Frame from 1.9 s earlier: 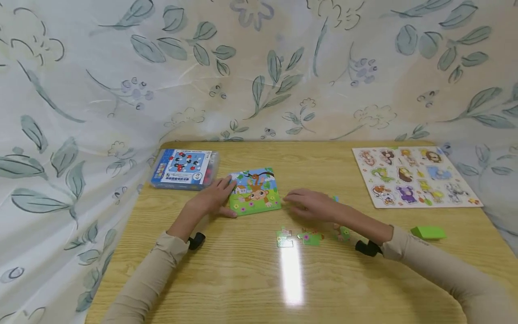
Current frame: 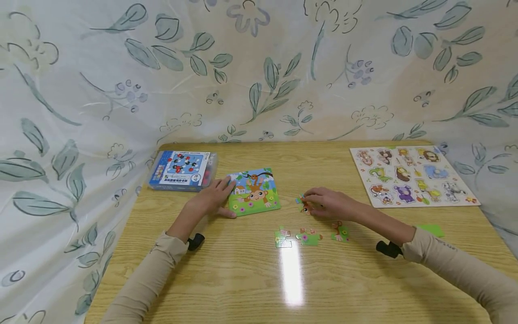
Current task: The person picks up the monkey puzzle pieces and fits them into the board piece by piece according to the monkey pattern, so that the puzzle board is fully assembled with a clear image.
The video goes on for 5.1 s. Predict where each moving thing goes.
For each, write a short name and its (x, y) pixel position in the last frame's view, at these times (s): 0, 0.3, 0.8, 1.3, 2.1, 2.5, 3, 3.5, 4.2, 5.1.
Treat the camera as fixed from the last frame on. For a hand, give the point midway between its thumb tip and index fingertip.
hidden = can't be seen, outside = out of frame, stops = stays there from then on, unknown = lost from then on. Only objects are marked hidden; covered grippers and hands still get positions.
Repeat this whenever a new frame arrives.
puzzle piece with monkey body: (305, 204) (305, 205) (304, 205) (303, 205) (265, 196) (255, 193) stops
right hand: (309, 208) (309, 209) (308, 208) (308, 206) (267, 196) (257, 192) (254, 190) (258, 193) (256, 194) (253, 194)

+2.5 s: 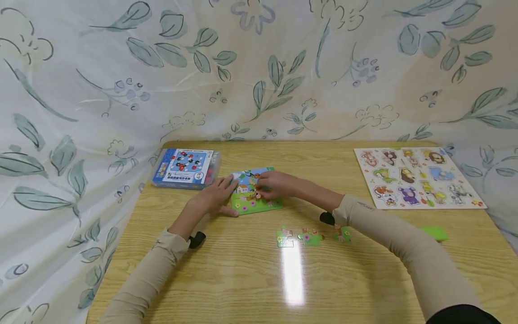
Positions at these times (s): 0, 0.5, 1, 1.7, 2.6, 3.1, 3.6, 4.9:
right hand: (260, 192) (257, 189) (261, 192) (259, 194) (256, 193) (263, 195) (332, 199) (336, 206)

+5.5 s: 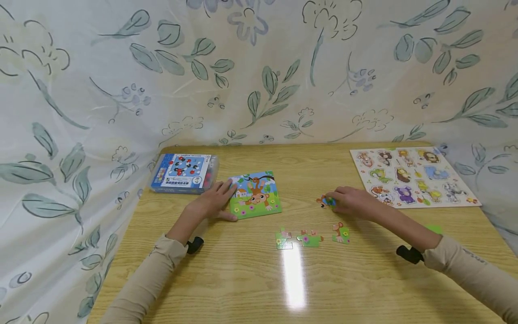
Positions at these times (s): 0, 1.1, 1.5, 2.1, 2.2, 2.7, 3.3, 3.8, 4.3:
blue and orange puzzle piece: (327, 202) (297, 196) (271, 192) (267, 189) (267, 189) (267, 191) (269, 191) stops
right hand: (333, 205) (302, 198) (276, 196) (269, 194) (269, 194) (269, 194) (266, 193) (269, 198) (294, 239)

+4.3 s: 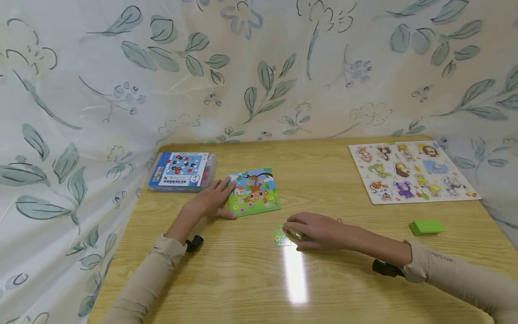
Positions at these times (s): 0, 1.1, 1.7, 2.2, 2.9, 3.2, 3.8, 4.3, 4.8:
green corner puzzle piece with yellow flower: (283, 237) (283, 236) (282, 239) (281, 238) (260, 215) (250, 209) (241, 207) stops
right hand: (292, 237) (285, 238) (285, 244) (283, 243) (264, 220) (254, 214) (245, 211) stops

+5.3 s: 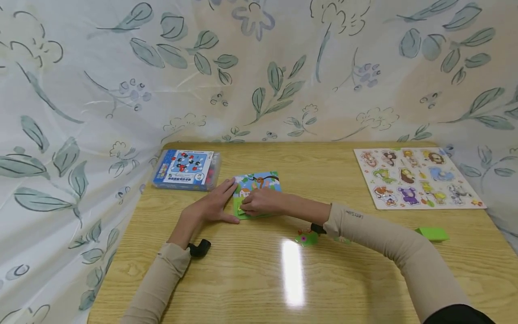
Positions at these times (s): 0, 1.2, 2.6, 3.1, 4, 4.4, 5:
green edge puzzle piece with pink flower: (308, 238) (308, 238) (309, 239) (307, 239) (304, 238) (302, 238) (298, 237)
right hand: (246, 212) (245, 213) (316, 239) (311, 238) (307, 239) (305, 236) (302, 237)

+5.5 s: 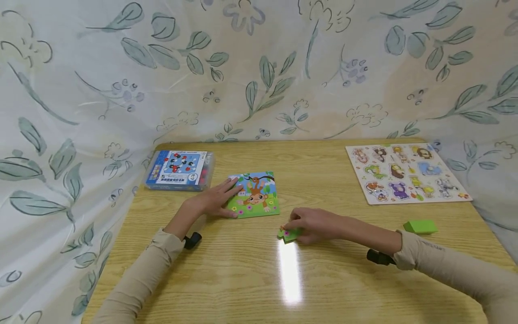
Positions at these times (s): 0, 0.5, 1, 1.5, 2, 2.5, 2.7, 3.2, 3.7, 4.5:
green edge puzzle piece with pink flower: (289, 234) (266, 219) (254, 207) (253, 204) (251, 205) (253, 207) stops
right hand: (292, 235) (269, 221) (260, 207) (258, 207) (256, 207) (254, 208) stops

